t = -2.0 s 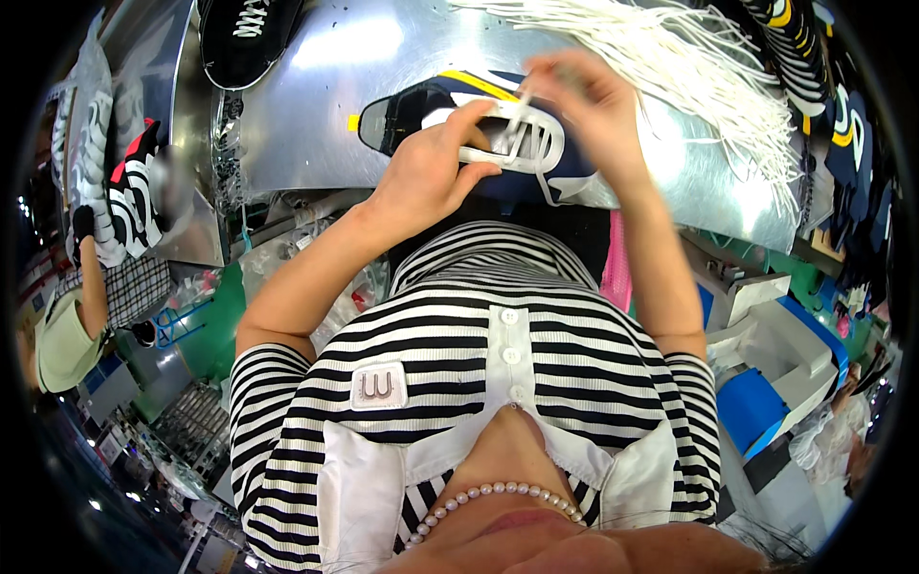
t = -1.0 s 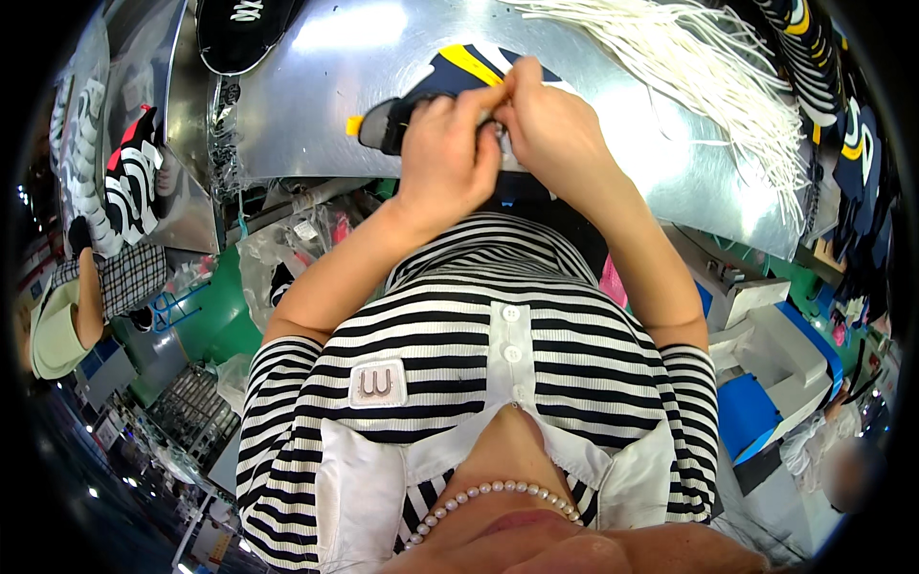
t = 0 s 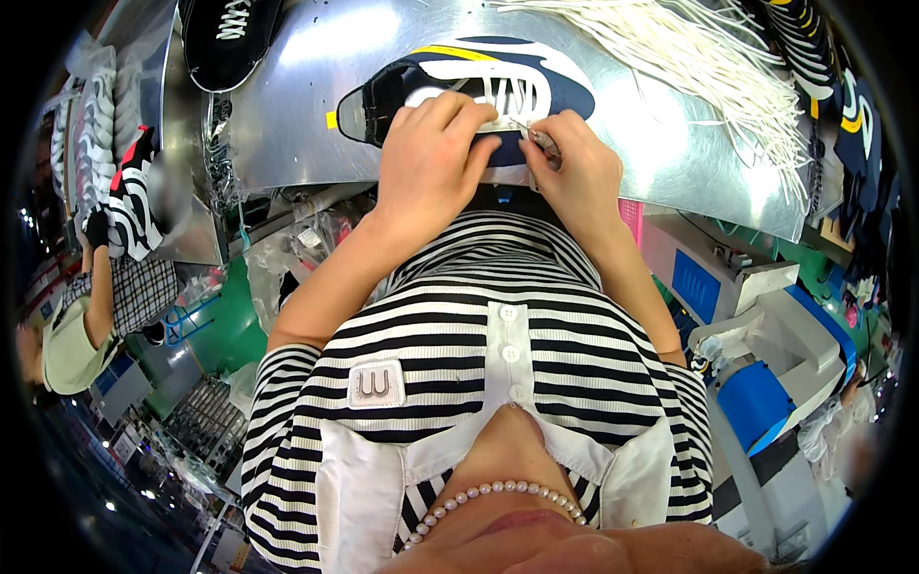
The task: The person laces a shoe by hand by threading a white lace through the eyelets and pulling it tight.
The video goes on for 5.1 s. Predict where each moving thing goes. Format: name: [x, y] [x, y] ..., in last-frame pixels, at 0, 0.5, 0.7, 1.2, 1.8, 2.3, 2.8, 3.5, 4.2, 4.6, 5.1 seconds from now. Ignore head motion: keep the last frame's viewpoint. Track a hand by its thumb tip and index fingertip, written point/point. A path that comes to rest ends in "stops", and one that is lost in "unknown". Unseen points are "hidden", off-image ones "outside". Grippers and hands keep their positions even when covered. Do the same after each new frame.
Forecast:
navy shoe upper with yellow stripe: [467, 98] [482, 47] [475, 41] [476, 76] [475, 72] [469, 80] [473, 91] [473, 101] [465, 113] stops
white shoelace: [514, 98] [531, 70] [531, 64] [520, 71] [521, 67] [513, 73] [521, 114] [520, 111] [512, 119] [517, 119] [491, 112]
small lacing awl: [543, 141] [573, 113] [567, 110] [571, 78] [544, 123] hidden hidden [559, 59] [548, 93] [547, 107] [540, 103]
left hand: [488, 144]/[484, 114] [505, 105]/[505, 89] [501, 101]/[502, 84] [496, 100]/[496, 81] [506, 101]/[486, 81] [502, 114]/[488, 97] [501, 138]/[494, 126] [500, 146]/[495, 133] [502, 104]/[475, 68] [495, 107]/[482, 66] [478, 97]/[475, 60]
right hand: [522, 148]/[537, 137] [535, 107]/[538, 104] [522, 115]/[523, 113] [540, 70]/[544, 64] [540, 122]/[553, 110] [511, 99]/[531, 95] [591, 115]/[587, 79] [523, 67]/[528, 44] [514, 91]/[516, 79] [531, 108]/[543, 106] [504, 98]/[517, 82]

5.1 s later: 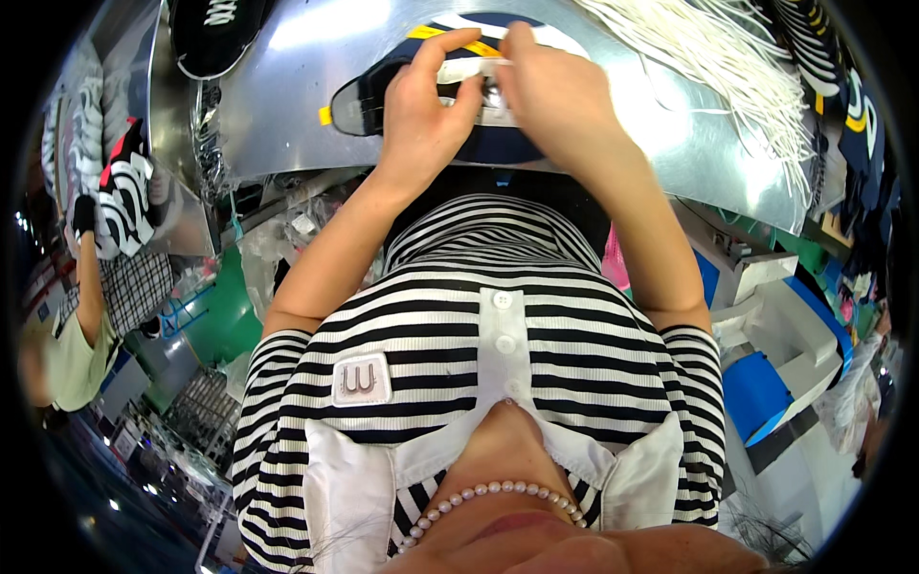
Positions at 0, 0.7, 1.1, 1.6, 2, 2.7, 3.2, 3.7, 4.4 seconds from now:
navy shoe upper with yellow stripe: [462, 89] [475, 83] [478, 73] [473, 81] [471, 73] [473, 63] [477, 97] stops
white shoelace: [492, 92] [489, 84] [489, 67] [508, 81] [503, 62] [511, 64] [520, 94] [516, 79] [517, 87]
small lacing awl: [545, 83] [535, 78] [537, 102] [539, 130] [540, 92] [552, 72] [561, 59] [548, 59] [553, 65]
left hand: [479, 75]/[477, 38] [485, 78]/[479, 29] [492, 43]/[481, 12] [460, 114]/[457, 87] [487, 113]/[470, 87] [497, 123]/[498, 94] [481, 143]/[477, 117] [477, 75]/[471, 38] [450, 95]/[445, 57]
right hand: [507, 77]/[520, 61] [521, 79]/[518, 59] [482, 171]/[471, 165] [508, 122]/[510, 119] [505, 83]/[507, 83] [500, 105]/[513, 106] [535, 55]/[537, 47] [519, 64]/[524, 54] [522, 68]/[532, 58]

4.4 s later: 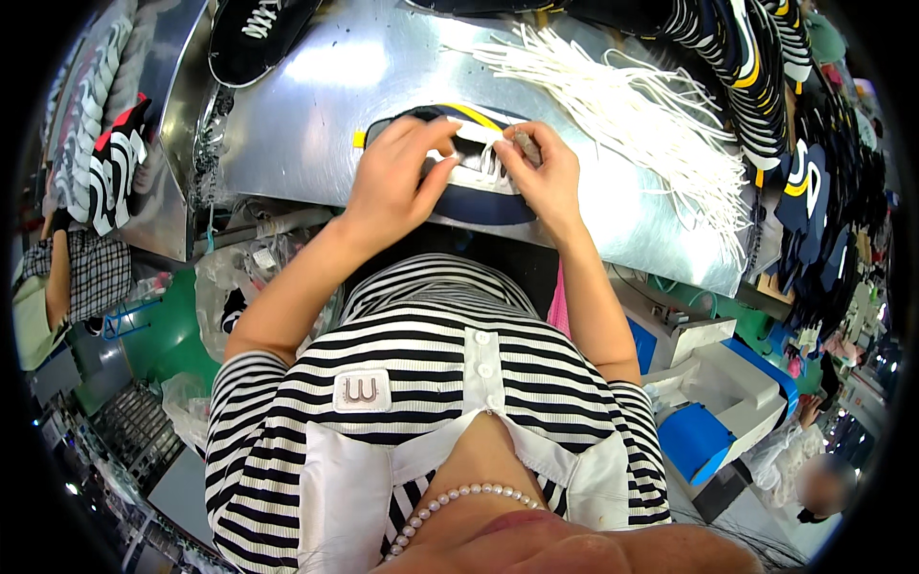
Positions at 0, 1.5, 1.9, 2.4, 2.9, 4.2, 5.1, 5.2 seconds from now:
navy shoe upper with yellow stripe: [462, 161] [260, 33] stops
white shoelace: [488, 162] [275, 0] stops
navy shoe upper with yellow stripe: hidden outside outside [441, 90] [438, 102] [428, 141] [424, 104] [428, 99]
white shoelace: hidden [457, 90] [453, 195] [440, 168] [497, 170] [478, 181] [465, 149] [462, 137]
small lacing awl: [526, 146] [280, 113] [522, 189] [509, 133] [530, 128] [512, 150] [570, 115] hidden
left hand: [441, 159]/[446, 126] outside outside [426, 96]/[416, 76] [468, 105]/[483, 118] [479, 151]/[482, 138] [447, 144]/[439, 129] [446, 129]/[443, 116]
right hand: [500, 146]/[509, 139] [243, 149]/[236, 139] [500, 184]/[494, 175] [487, 139]/[484, 135] [508, 117]/[501, 116] [501, 150]/[505, 146] [531, 111]/[549, 99] [517, 132]/[527, 123]

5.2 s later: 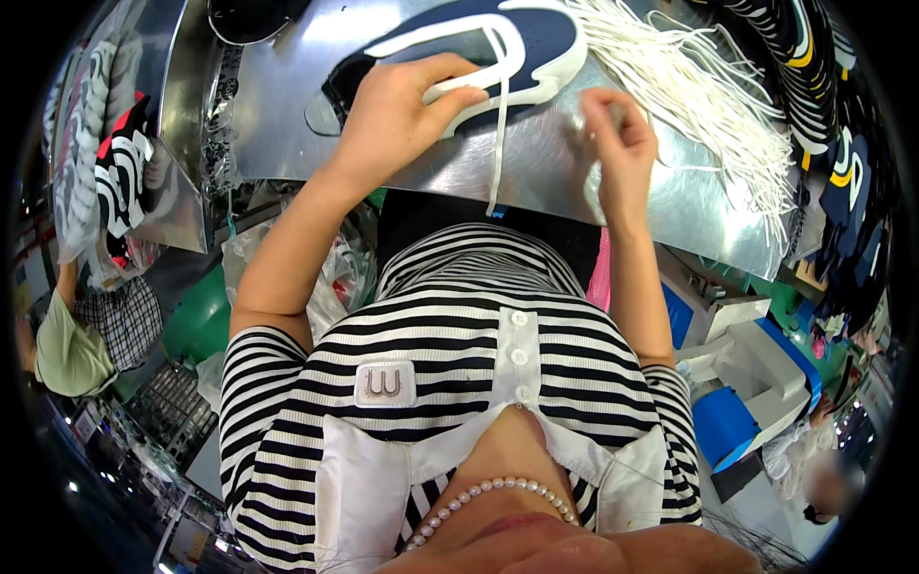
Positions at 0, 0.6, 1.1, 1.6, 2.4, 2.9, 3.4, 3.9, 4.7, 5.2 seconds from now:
navy shoe upper with yellow stripe: [459, 65] [479, 85] [478, 86] [476, 91] [486, 73] [524, 77] [506, 90] [515, 95] [519, 93] [487, 98]
white shoelace: [503, 108] [573, 159] [544, 101] [524, 79] [524, 179] [514, 144] [505, 157] [334, 68] [561, 129] [531, 129]
small lacing awl: hidden hidden hidden [546, 111] [631, 87] [620, 93] [610, 99] [650, 121] [613, 124] [568, 106]
left hand: [483, 99]/[478, 83] [502, 97]/[494, 78] [518, 91]/[498, 81] [512, 91]/[501, 80] [501, 129]/[519, 111] [519, 71]/[521, 69] [485, 79]/[486, 72] [147, 104]/[142, 109] [543, 86]/[542, 60] [531, 92]/[515, 106]
right hand: [565, 101]/[574, 89] [575, 204]/[571, 192] [539, 26]/[545, 24] [542, 115]/[546, 111] [611, 86]/[620, 74] [585, 72]/[601, 69] [569, 87]/[593, 80] [615, 105]/[635, 99] [565, 112]/[563, 97] [522, 111]/[549, 80]

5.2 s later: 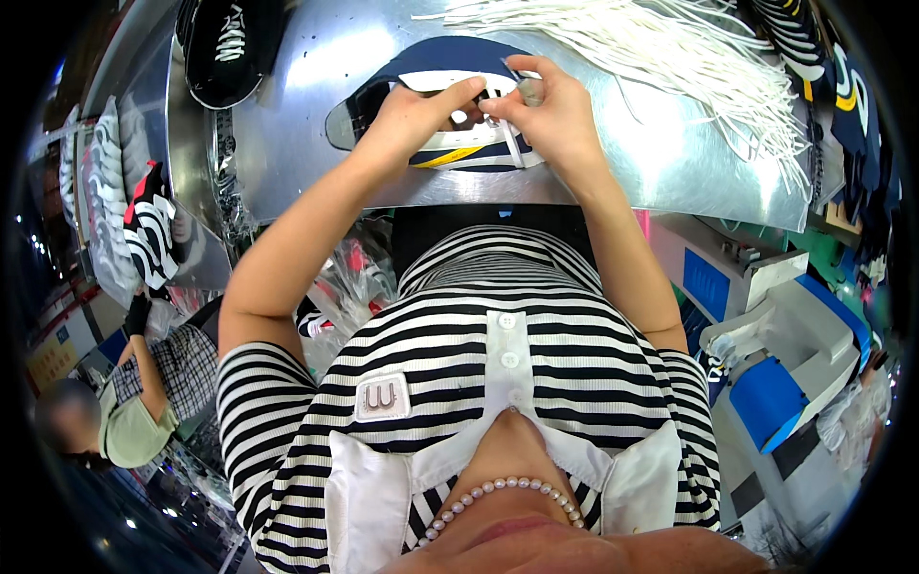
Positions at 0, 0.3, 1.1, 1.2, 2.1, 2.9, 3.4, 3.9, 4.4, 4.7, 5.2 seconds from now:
navy shoe upper with yellow stripe: [445, 103] [441, 103] [447, 107] [446, 101] [461, 108] [449, 102] [447, 100] [447, 102] [441, 129] [451, 130] [464, 130]
white shoelace: [498, 122] [499, 125] [504, 142] [516, 135] [508, 120] [489, 104] [489, 106] [483, 96] [486, 159] [484, 162] [514, 130]
small lacing awl: [530, 90] [516, 103] hidden hidden hidden [502, 137] [504, 143] [499, 140] [494, 137] [509, 139] [674, 24]
left hand: [482, 87]/[478, 103] [479, 98]/[467, 100] [471, 108]/[478, 119] [469, 104]/[476, 121] [451, 160]/[449, 147] [465, 124]/[449, 111] [465, 130]/[444, 110] [468, 141]/[460, 131] [459, 170]/[462, 164] [463, 170]/[466, 162] [466, 173]/[464, 160]
right hand: [482, 107]/[507, 70] [494, 108]/[508, 82] [511, 107]/[515, 95] [531, 84]/[533, 73] [531, 42]/[528, 36] [498, 141]/[503, 124] [501, 147]/[507, 132] [478, 136]/[494, 124] [487, 148]/[485, 137] [481, 158]/[474, 139] [557, 58]/[553, 40]

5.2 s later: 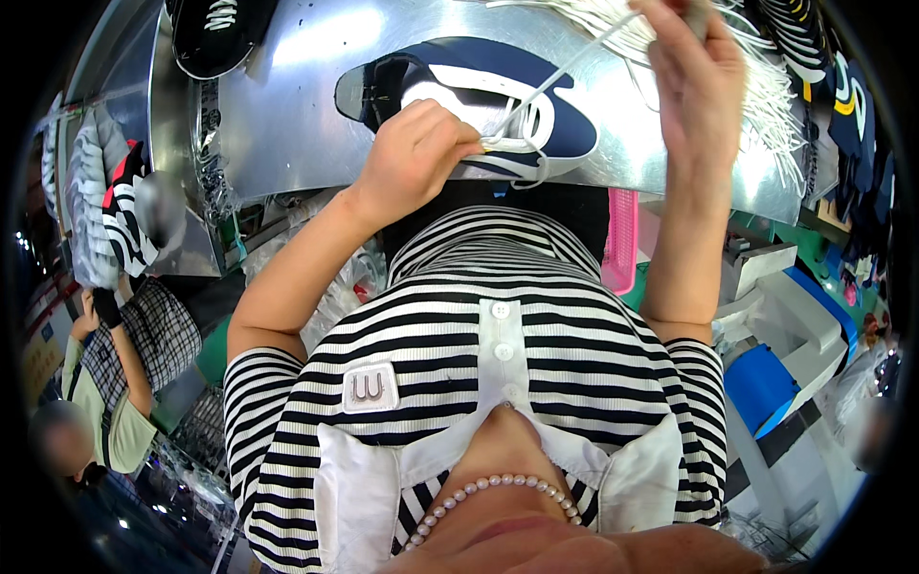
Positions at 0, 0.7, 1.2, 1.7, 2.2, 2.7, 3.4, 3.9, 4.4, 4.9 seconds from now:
navy shoe upper with yellow stripe: [471, 108] [462, 111] [451, 85] [463, 90] [461, 70] [467, 40] [470, 70] stops
white shoelace: [528, 108] [503, 126] [526, 182] [502, 91] [512, 72] [523, 48] [520, 68] [526, 67] [526, 69] [514, 81]
small lacing awl: [696, 17] hidden hidden [563, 89] [565, 94] [566, 100] [568, 60] [547, 118] [544, 116] [590, 139]
left hand: [471, 152]/[471, 138] [475, 100]/[462, 71] [471, 104]/[475, 72] [457, 83]/[456, 55] [479, 90]/[470, 70] [499, 88]/[497, 69] [502, 100]/[488, 74] [509, 98]/[488, 74] [510, 103]/[490, 80] [489, 114]/[489, 104]
right hand: [578, 39]/[572, 20] [526, 99]/[532, 91] [479, 97]/[487, 63] [545, 87]/[557, 78] [524, 173]/[527, 161] [521, 113]/[518, 121] [533, 57]/[534, 48] [545, 121]/[551, 116] [542, 121]/[548, 118] [576, 125]/[586, 110]

